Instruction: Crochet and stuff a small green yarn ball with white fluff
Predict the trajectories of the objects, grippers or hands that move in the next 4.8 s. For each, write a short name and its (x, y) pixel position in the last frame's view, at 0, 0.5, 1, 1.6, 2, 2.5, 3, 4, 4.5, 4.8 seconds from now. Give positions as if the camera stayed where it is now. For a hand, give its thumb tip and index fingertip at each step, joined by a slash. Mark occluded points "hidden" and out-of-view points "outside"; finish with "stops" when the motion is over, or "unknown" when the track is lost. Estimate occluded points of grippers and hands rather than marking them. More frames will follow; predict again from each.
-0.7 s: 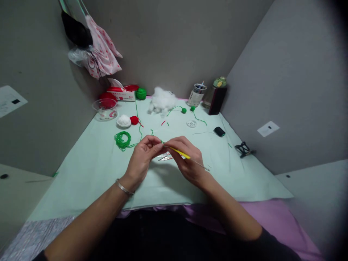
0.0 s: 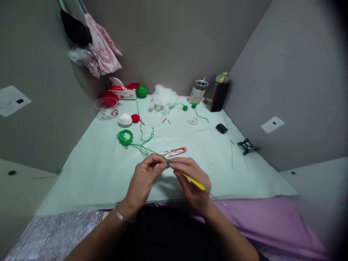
yellow-handled crochet hook: (195, 182) (200, 161) (188, 196) (199, 161) (196, 161) (191, 160) (196, 156) (206, 165) (203, 167) (205, 169)
small green crochet piece: (168, 163) (168, 164) (167, 162) (167, 165) (168, 166) (167, 164) (177, 162) (175, 162) stops
loose coil of green yarn: (125, 138) (125, 138) (125, 138) (125, 138) (125, 138) (125, 138) (133, 141) (138, 145) (141, 151) (141, 151)
left hand: (169, 163)/(166, 164) (166, 160)/(164, 164) (167, 159)/(165, 164) (167, 159)/(165, 166) (170, 160)/(169, 169) (166, 162)/(167, 170) (149, 154)/(148, 168) (175, 162)/(178, 153) (177, 165)/(173, 144) (174, 162)/(174, 146)
right hand: (175, 172)/(168, 165) (183, 162)/(177, 161) (174, 176)/(168, 166) (183, 163)/(178, 162) (182, 163)/(177, 163) (177, 161)/(173, 160) (190, 155)/(187, 157) (188, 162)/(184, 161) (185, 164)/(180, 163) (186, 165)/(181, 162)

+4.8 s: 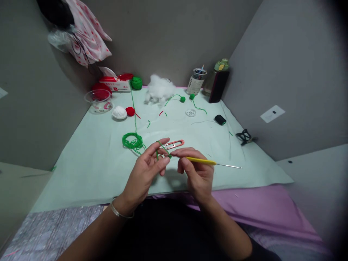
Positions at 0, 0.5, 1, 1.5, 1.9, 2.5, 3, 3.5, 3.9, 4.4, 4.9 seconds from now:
yellow-handled crochet hook: (202, 161) (184, 190) (197, 174) (199, 157) (197, 158) (198, 156) (206, 156) (211, 165) (210, 154) (203, 157) (205, 157)
small green crochet piece: (169, 156) (162, 160) (171, 158) (171, 159) (172, 159) (172, 159) (169, 160) (169, 157) (170, 160) stops
left hand: (170, 155)/(170, 139) (173, 157)/(171, 142) (173, 156)/(173, 144) (175, 160)/(174, 143) (175, 160)/(175, 143) (174, 158)/(175, 144) (170, 158)/(174, 145) (172, 158)/(173, 147) (173, 158)/(173, 147) (177, 162)/(174, 144) (175, 161)/(173, 158)
right hand: (182, 157)/(177, 155) (172, 166)/(166, 159) (178, 161)/(172, 155) (180, 155)/(176, 153) (178, 156)/(174, 154) (182, 154)/(177, 153) (188, 156)/(181, 158) (188, 160)/(180, 156) (192, 154)/(185, 154) (186, 157)/(179, 156) (188, 156)/(182, 157)

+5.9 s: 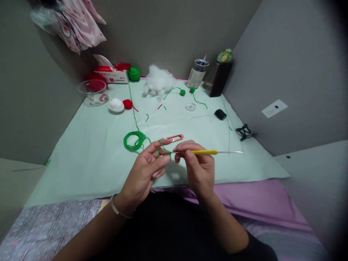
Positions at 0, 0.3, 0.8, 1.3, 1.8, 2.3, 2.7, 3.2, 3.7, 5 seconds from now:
yellow-handled crochet hook: (204, 152) (203, 161) (199, 156) (193, 183) (202, 160) (201, 155) (203, 147) (199, 146) (195, 143) (196, 145)
small green crochet piece: (169, 154) (171, 155) (172, 154) (169, 156) (174, 156) (173, 155) (178, 152) (179, 153) (172, 152) (173, 152)
left hand: (173, 155)/(173, 141) (175, 154)/(173, 141) (175, 155)/(174, 138) (172, 153)/(169, 137) (176, 157)/(175, 144) (174, 154)/(172, 144) (173, 155)/(175, 144) (173, 159)/(178, 142) (167, 157)/(173, 140) (158, 148)/(167, 140)
right hand: (188, 151)/(179, 151) (178, 157)/(171, 153) (181, 151)/(175, 151) (173, 166)/(165, 159) (180, 154)/(172, 151) (185, 151)/(178, 151) (189, 145)/(183, 145) (191, 144)/(184, 146) (186, 143)/(180, 146) (189, 143)/(181, 147)

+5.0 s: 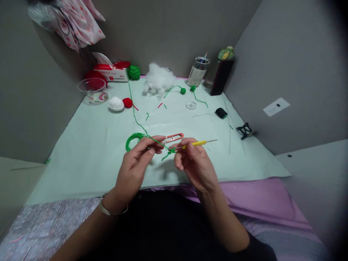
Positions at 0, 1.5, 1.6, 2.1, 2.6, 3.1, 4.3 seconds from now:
yellow-handled crochet hook: (195, 144) (204, 149) (208, 151) (210, 157) (182, 182) (206, 149) (213, 150)
small green crochet piece: (172, 151) (170, 156) (170, 155) (165, 149) (161, 153) (171, 153) (166, 149)
left hand: (157, 147)/(166, 138) (169, 154)/(171, 137) (169, 155)/(169, 137) (169, 151)/(172, 139) (172, 151)/(174, 139) (172, 153)/(175, 138) (168, 149)/(169, 141)
right hand: (189, 141)/(180, 145) (189, 148)/(180, 152) (191, 150)/(180, 152) (188, 152)/(178, 151) (171, 162)/(165, 153) (187, 148)/(179, 149) (192, 147)/(183, 147)

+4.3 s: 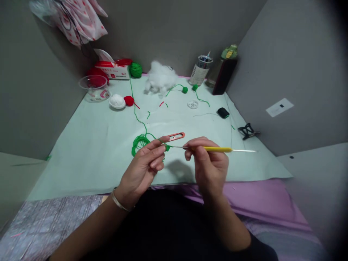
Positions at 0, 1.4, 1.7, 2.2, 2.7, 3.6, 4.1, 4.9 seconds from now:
yellow-handled crochet hook: (215, 149) (215, 152) (210, 148) (214, 163) (191, 178) (207, 155) (212, 151) (210, 164)
small green crochet piece: (167, 148) (166, 148) (172, 154) (169, 152) (169, 153) (173, 152) (170, 152) (171, 154)
loose coil of green yarn: (141, 146) (142, 149) (142, 150) stops
left hand: (170, 148)/(171, 140) (168, 147)/(170, 140) (174, 152)/(176, 140) (172, 150)/(175, 142) (173, 149)/(175, 139) (175, 151)/(174, 144) (171, 149)/(169, 147) (173, 151)/(169, 150)
right hand: (194, 146)/(185, 146) (192, 148)/(184, 147) (190, 148)/(181, 148) (187, 154)/(177, 151) (176, 160)/(169, 152) (186, 151)/(180, 148) (193, 147)/(185, 147) (186, 157)/(178, 153)

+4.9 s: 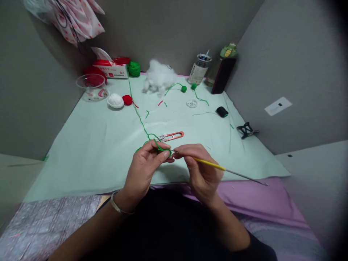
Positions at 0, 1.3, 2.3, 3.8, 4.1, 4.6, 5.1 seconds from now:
yellow-handled crochet hook: (210, 164) (209, 155) (207, 154) (198, 156) (197, 152) (196, 155) (197, 156)
left hand: (172, 151)/(169, 149) (176, 154)/(171, 135) (171, 149)/(171, 136) (173, 153)/(171, 139) (173, 152)/(171, 140) (170, 155)/(166, 136) (169, 152)/(164, 137)
right hand: (186, 156)/(177, 153) (188, 150)/(181, 150) (188, 150)/(181, 148) (174, 153)/(174, 151) stops

